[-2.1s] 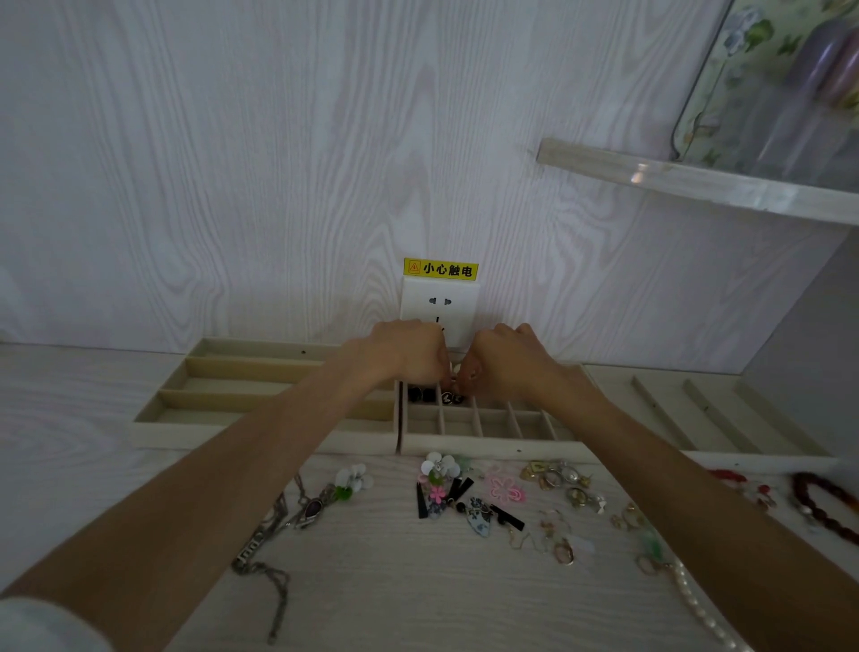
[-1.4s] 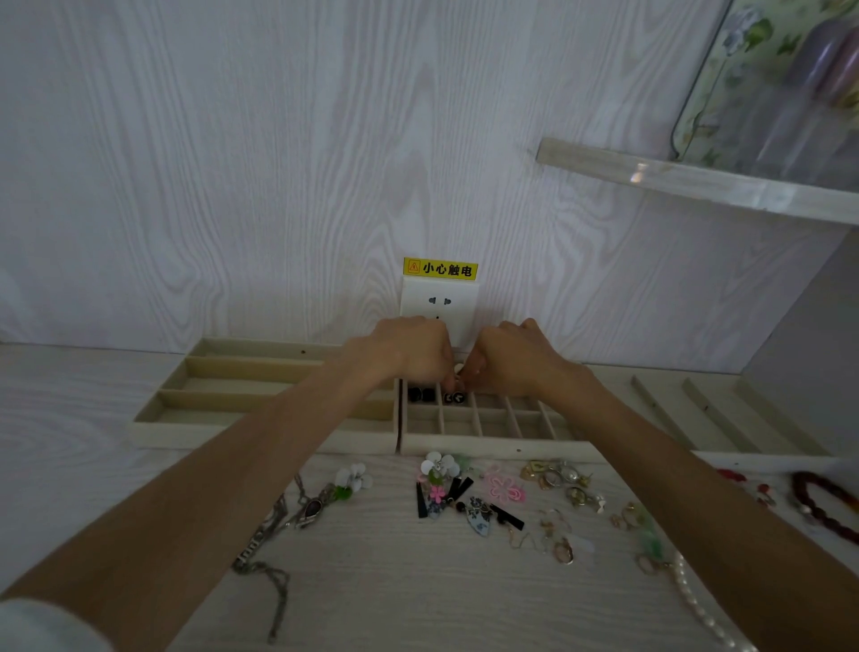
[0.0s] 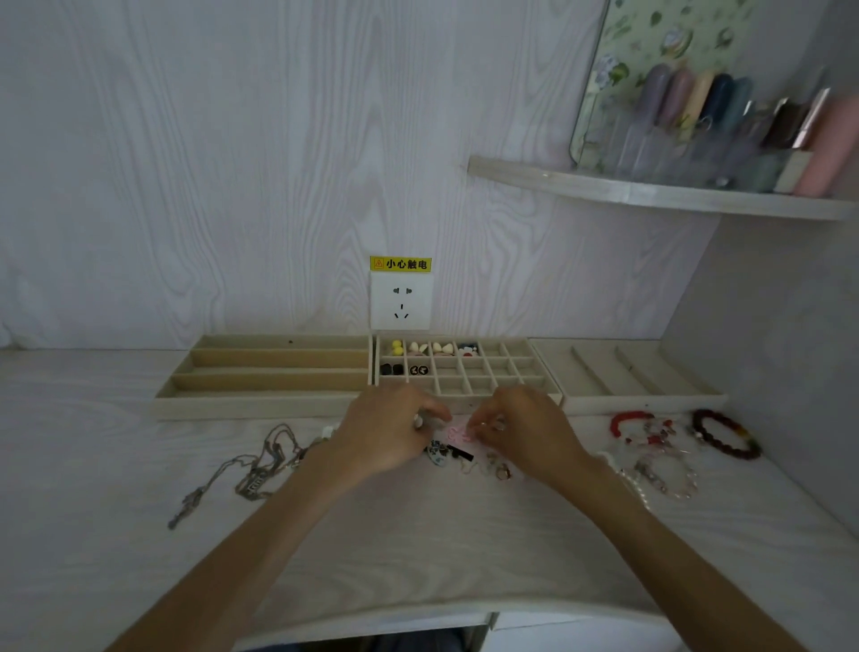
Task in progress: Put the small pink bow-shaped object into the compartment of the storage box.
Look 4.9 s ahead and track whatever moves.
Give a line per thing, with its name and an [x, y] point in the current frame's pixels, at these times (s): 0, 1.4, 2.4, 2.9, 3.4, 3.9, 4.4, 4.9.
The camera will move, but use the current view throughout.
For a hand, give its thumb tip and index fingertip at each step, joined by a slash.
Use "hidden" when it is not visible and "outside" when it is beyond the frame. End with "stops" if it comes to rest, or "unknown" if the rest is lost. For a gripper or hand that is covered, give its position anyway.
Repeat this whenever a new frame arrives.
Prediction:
pink bow earring: [458, 430] [497, 329] [492, 351] stops
left hand: [431, 421]/[457, 410] [490, 321]/[497, 317] [494, 342]/[494, 340] [484, 336]/[498, 328] [451, 300]/[462, 298] [420, 345]/[427, 347] [396, 409]/[411, 407] [358, 419]/[387, 417]
right hand: [466, 425]/[461, 422] [500, 308]/[498, 309] [501, 339]/[498, 341] [506, 342]/[498, 339] [485, 349]/[500, 367] [499, 345]/[512, 353] [464, 356]/[468, 354] [413, 422]/[405, 419]

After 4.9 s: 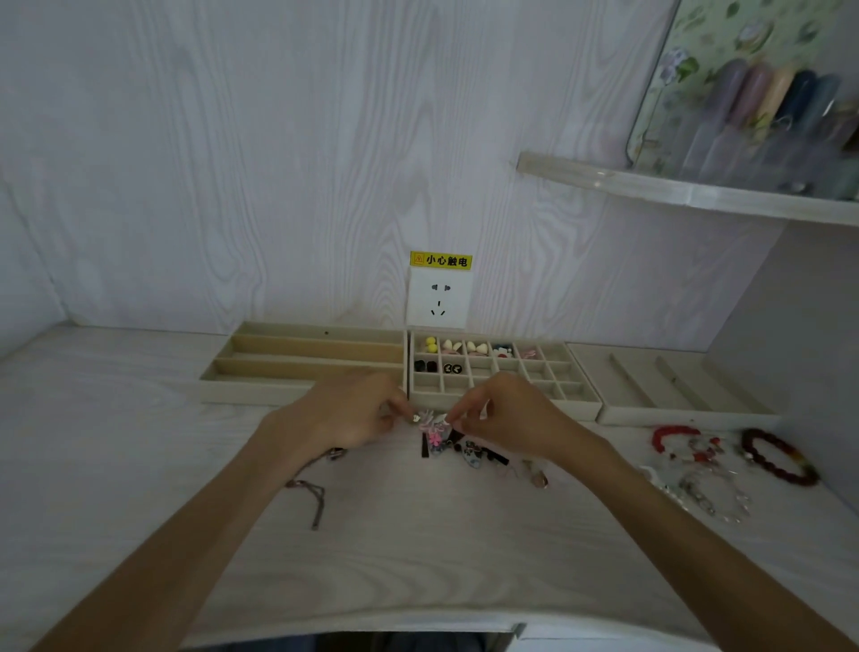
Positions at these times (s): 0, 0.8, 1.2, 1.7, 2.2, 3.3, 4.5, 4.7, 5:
pink bow earring: [434, 434] [458, 387] [497, 340] [531, 333] [532, 353] stops
left hand: [393, 414]/[422, 415] [465, 406]/[471, 397] [517, 346]/[509, 359] [531, 332]/[529, 325] [538, 344]/[535, 338] [520, 344]/[541, 344] [513, 346]/[543, 350] [510, 347]/[543, 349] [507, 345]/[536, 343]
right hand: [449, 421]/[440, 418] [459, 372]/[451, 387] [508, 349]/[498, 343] [543, 330]/[543, 345] [538, 345]/[533, 341] [535, 350]/[535, 350] [530, 346]/[528, 347] [555, 332]/[534, 340] [553, 341]/[524, 348]

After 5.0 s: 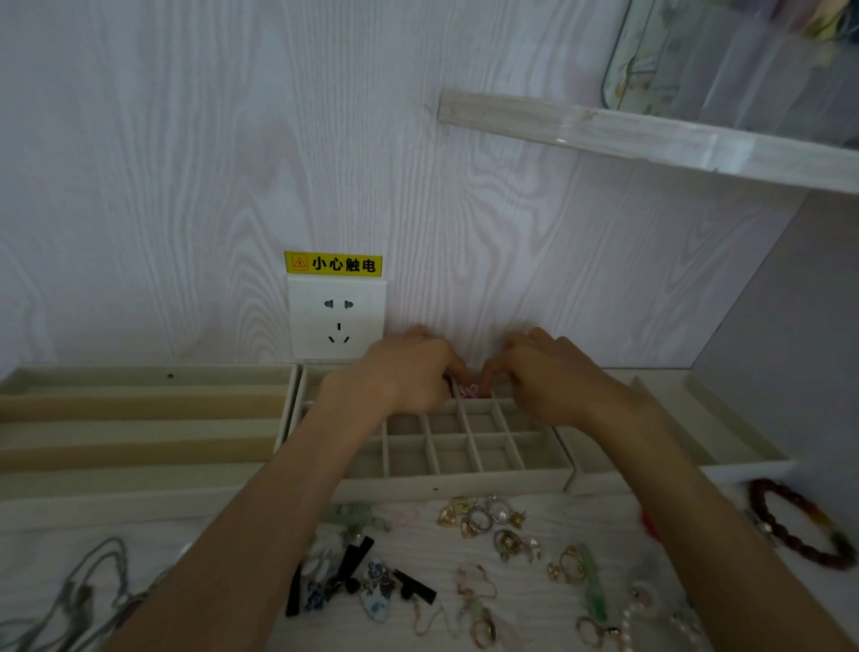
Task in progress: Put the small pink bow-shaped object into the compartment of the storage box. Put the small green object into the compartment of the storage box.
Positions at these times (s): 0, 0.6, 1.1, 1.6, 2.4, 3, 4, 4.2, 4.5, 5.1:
pale green drop earring: [596, 593] [596, 593] [596, 593] [596, 593] [596, 593] [596, 593] [441, 410] [365, 400] [331, 431] [315, 433]
left hand: [443, 379]/[482, 372] [441, 379]/[475, 370] [443, 382]/[478, 368] [436, 398]/[474, 386] [427, 561]/[479, 540] [536, 558]/[557, 541] [462, 433]/[470, 434] [367, 413]/[387, 424] [309, 399]/[325, 385] [305, 429]/[324, 416]
right hand: [505, 371]/[467, 380] [505, 374]/[464, 382] [501, 385]/[468, 381] [537, 426]/[514, 439] [581, 572]/[593, 567] [581, 575]/[568, 555] [449, 372]/[444, 415] [383, 388]/[372, 404] [341, 426]/[350, 419] [323, 421]/[316, 410]

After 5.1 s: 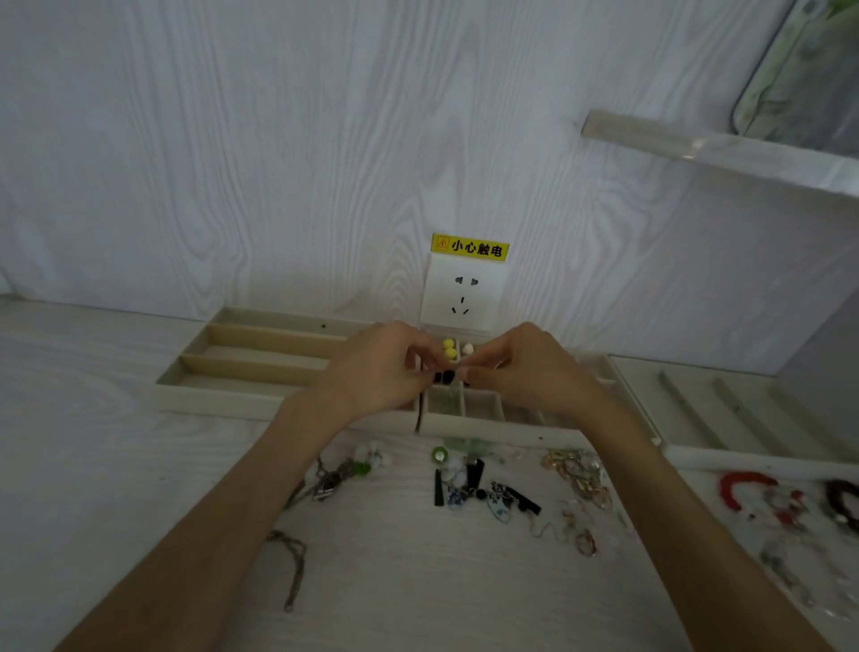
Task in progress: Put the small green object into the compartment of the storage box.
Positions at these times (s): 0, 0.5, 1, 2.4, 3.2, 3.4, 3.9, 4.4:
pale green drop earring: [450, 379] [449, 397] [439, 403] stops
pale green drop earring: [467, 446] [467, 446] [467, 446] [488, 398] [463, 381] [461, 384] [444, 398] [446, 403]
left hand: [439, 377]/[455, 368] [447, 388]/[454, 379] [438, 377]/[455, 380] [491, 441]/[507, 383] [444, 392]/[467, 376] [445, 388]/[458, 374] [392, 344]/[434, 349] [422, 365]/[449, 378]
right hand: [457, 371]/[449, 363] [461, 386]/[456, 389] [483, 384]/[478, 376] [482, 392]/[479, 385] [470, 378]/[469, 371] [472, 377]/[462, 370] [434, 389]/[447, 387] [447, 385]/[461, 420]

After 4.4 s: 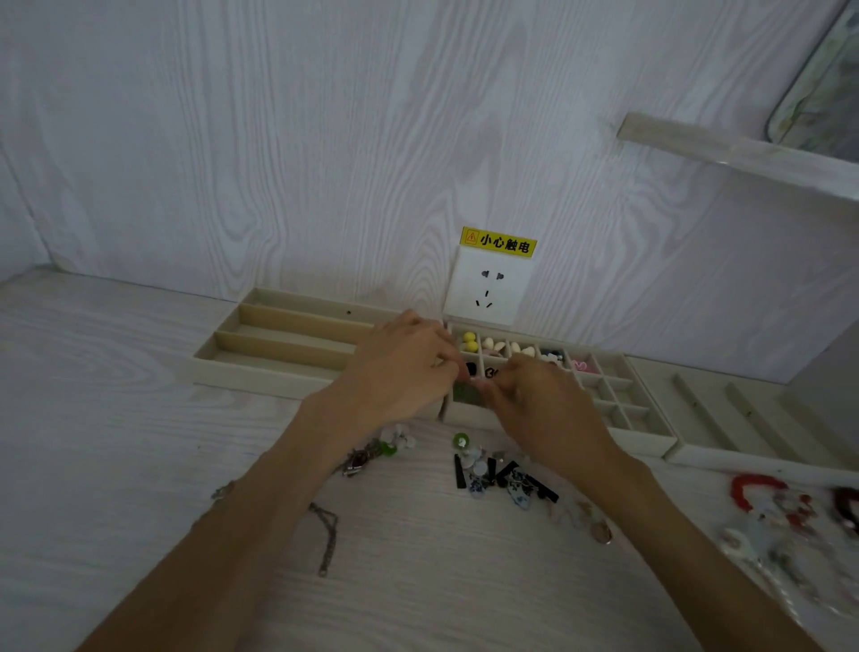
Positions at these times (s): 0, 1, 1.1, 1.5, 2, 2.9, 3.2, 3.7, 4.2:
white flower earring with green bead: [395, 440] [395, 440] [395, 440] [395, 440] [393, 437] [518, 351] [545, 335] [539, 363] [505, 390]
left hand: [449, 354]/[473, 368] [457, 365]/[470, 376] [455, 362]/[472, 370] [432, 325]/[452, 316] [354, 414]/[385, 418] [529, 336]/[528, 333] [551, 345]/[554, 336] [549, 370]/[542, 364] [510, 396]/[508, 389]
right hand: [472, 375]/[484, 409] [489, 357]/[467, 396] [493, 349]/[469, 386] [591, 291]/[542, 342] [387, 445]/[381, 407] [542, 325]/[527, 323] [553, 321]/[548, 319] [541, 357]/[544, 354] [510, 386]/[511, 380]

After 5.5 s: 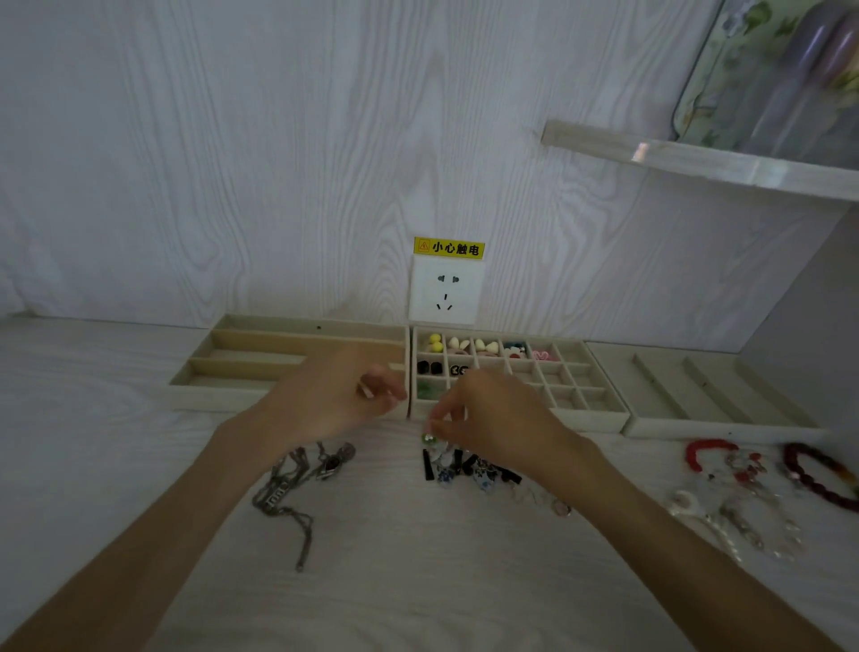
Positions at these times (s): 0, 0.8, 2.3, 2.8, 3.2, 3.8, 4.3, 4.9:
white flower earring with green bead: [432, 440] [444, 448] [453, 380] [467, 391] stops
left hand: [398, 400]/[414, 402] [433, 442]/[447, 443] [437, 378]/[449, 363] [424, 369]/[461, 372] [445, 373]/[475, 371] stops
right hand: [423, 421]/[421, 420] [454, 438]/[427, 427] [449, 378]/[457, 374] [485, 338]/[477, 367] [485, 373]/[484, 407] [491, 330]/[470, 368] [481, 340]/[469, 364] [495, 325]/[479, 371]

